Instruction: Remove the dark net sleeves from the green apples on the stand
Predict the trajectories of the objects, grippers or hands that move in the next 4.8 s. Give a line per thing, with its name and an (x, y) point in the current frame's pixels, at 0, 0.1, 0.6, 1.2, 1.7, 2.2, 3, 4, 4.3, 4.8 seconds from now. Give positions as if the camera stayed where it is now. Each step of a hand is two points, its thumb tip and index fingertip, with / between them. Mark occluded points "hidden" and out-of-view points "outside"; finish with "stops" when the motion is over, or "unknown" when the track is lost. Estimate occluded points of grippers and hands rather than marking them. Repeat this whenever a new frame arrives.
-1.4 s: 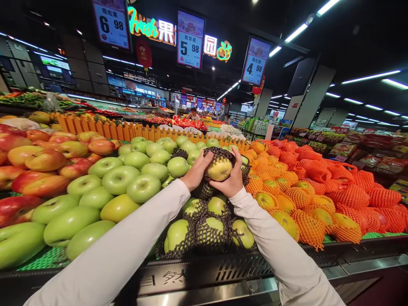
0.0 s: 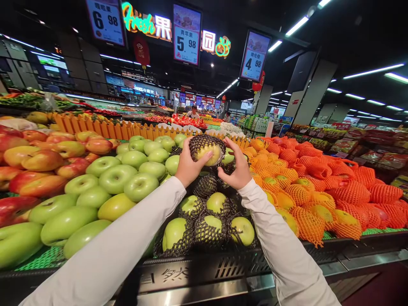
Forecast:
yellow-green apple in dark net: (207, 151) (207, 151) (253, 147) (229, 161) (236, 159) (238, 160) (226, 158) (233, 162) stops
green apple: hidden hidden hidden hidden hidden hidden (178, 162) (217, 162) (231, 155) (254, 150)
dark net sleeve: (177, 151) (177, 151) (177, 151) (177, 151) (177, 151) hidden hidden hidden (210, 174) (206, 164)
left hand: (212, 153)/(199, 139) (215, 155)/(201, 140) (204, 147)/(203, 140) (196, 142)/(198, 141) (173, 128)/(172, 128) unknown
right hand: (220, 168)/(223, 140) (214, 170)/(221, 140) (245, 146)/(261, 145) (221, 165)/(234, 159) (228, 154)/(239, 144) (230, 155)/(236, 145) (225, 157)/(231, 160) (206, 171)/(217, 154) (226, 159)/(237, 151) (256, 149)/(259, 146)

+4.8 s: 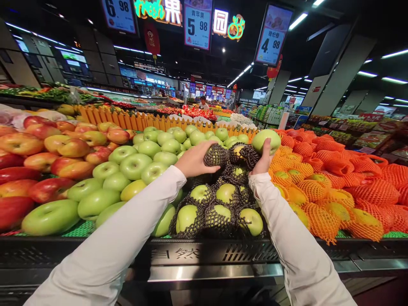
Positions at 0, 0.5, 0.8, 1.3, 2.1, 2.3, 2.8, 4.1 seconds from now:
green apple: (266, 142) (261, 142) (245, 145) (226, 156) (221, 152) (223, 148) (232, 159) (229, 154)
dark net sleeve: (216, 156) (219, 166) (220, 163) hidden hidden hidden (250, 153) (254, 141)
left hand: (218, 170)/(219, 146) (220, 180)/(219, 164) (222, 170)/(221, 149) (222, 168)/(225, 144) (225, 162)/(222, 137) (227, 161)/(220, 133) (236, 169)/(232, 147) (226, 161)/(231, 149)
right hand: (269, 141)/(272, 138) (257, 142)/(266, 141) (242, 145)/(249, 141) (217, 165)/(228, 147) (226, 161)/(224, 145) (231, 156)/(236, 140) (258, 138)/(264, 134) (264, 137)/(270, 138)

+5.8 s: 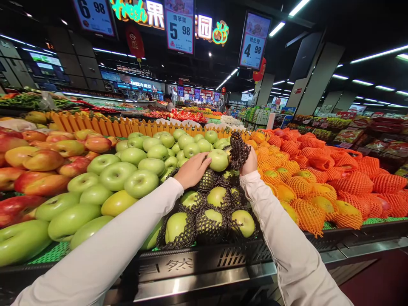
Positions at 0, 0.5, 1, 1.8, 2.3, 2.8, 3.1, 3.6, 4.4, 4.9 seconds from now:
dark net sleeve: (238, 150) (229, 156) (224, 156) (216, 155) (213, 150) (215, 144) (215, 147) (215, 152) (212, 153) (208, 153)
left hand: (211, 158)/(211, 155) (216, 164)/(211, 148) (216, 163)/(208, 147) (205, 148)/(203, 150) (203, 150)/(204, 147) (208, 153)/(206, 146) (208, 150)/(209, 146) (207, 152)/(207, 145) (214, 164)/(208, 147) (202, 150)/(203, 138)
right hand: (242, 144)/(242, 149) (234, 149)/(235, 152) unknown

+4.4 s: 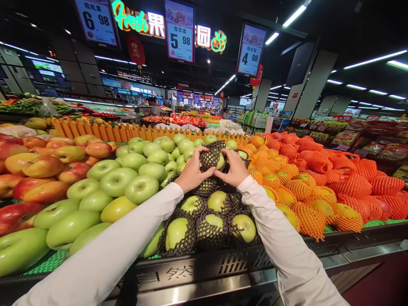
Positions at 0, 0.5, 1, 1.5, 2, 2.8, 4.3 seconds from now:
green apple: (214, 159) (213, 159) (221, 154) (218, 153) (222, 159) (215, 165) (211, 149)
dark net sleeve: (212, 157) (208, 157) (218, 154) (218, 153) (221, 159) (213, 165) (212, 152)
left hand: (214, 168)/(208, 152) (202, 155)/(203, 143) (211, 169)/(210, 140) (209, 160)/(210, 148) (209, 169)/(214, 151) (213, 181)/(218, 149) (218, 155)/(209, 145)
right hand: (214, 171)/(218, 153) (211, 172)/(220, 153) (221, 160)/(235, 144) (224, 154)/(222, 143) (212, 162)/(224, 151) (209, 177)/(218, 145) (240, 153)/(253, 140)

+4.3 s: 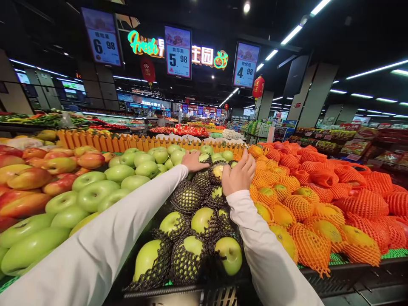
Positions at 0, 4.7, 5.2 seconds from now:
bunch of dark net sleeves: hidden (121, 133) (185, 130)
left hand: (210, 166)/(202, 155) (106, 117)/(101, 116) (186, 129)/(185, 118)
right hand: (229, 165)/(244, 151) (220, 164)/(232, 155) (217, 163)/(229, 154)

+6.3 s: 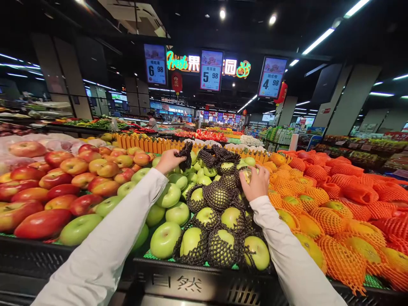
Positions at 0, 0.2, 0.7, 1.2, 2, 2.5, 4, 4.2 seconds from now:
dark net sleeve: (185, 156) (188, 160) (204, 169) (201, 174) (208, 179) (226, 170) (223, 165) (222, 165)
green apple: hidden hidden hidden hidden (185, 167) (185, 165) (200, 174) (202, 167)
left hand: (187, 157)/(182, 157) (189, 163)/(183, 160) (199, 171)/(201, 167) (197, 164)/(199, 161) (190, 173)/(186, 162) (191, 170)/(185, 157) (207, 181)/(204, 168) (208, 174)/(201, 153)
right hand: (242, 173)/(248, 168) (232, 170)/(233, 166) (215, 174)/(213, 172) (203, 190)/(202, 190) (204, 181)/(210, 181) (219, 174)/(222, 176) (218, 178)/(217, 177) (218, 178)/(218, 181)

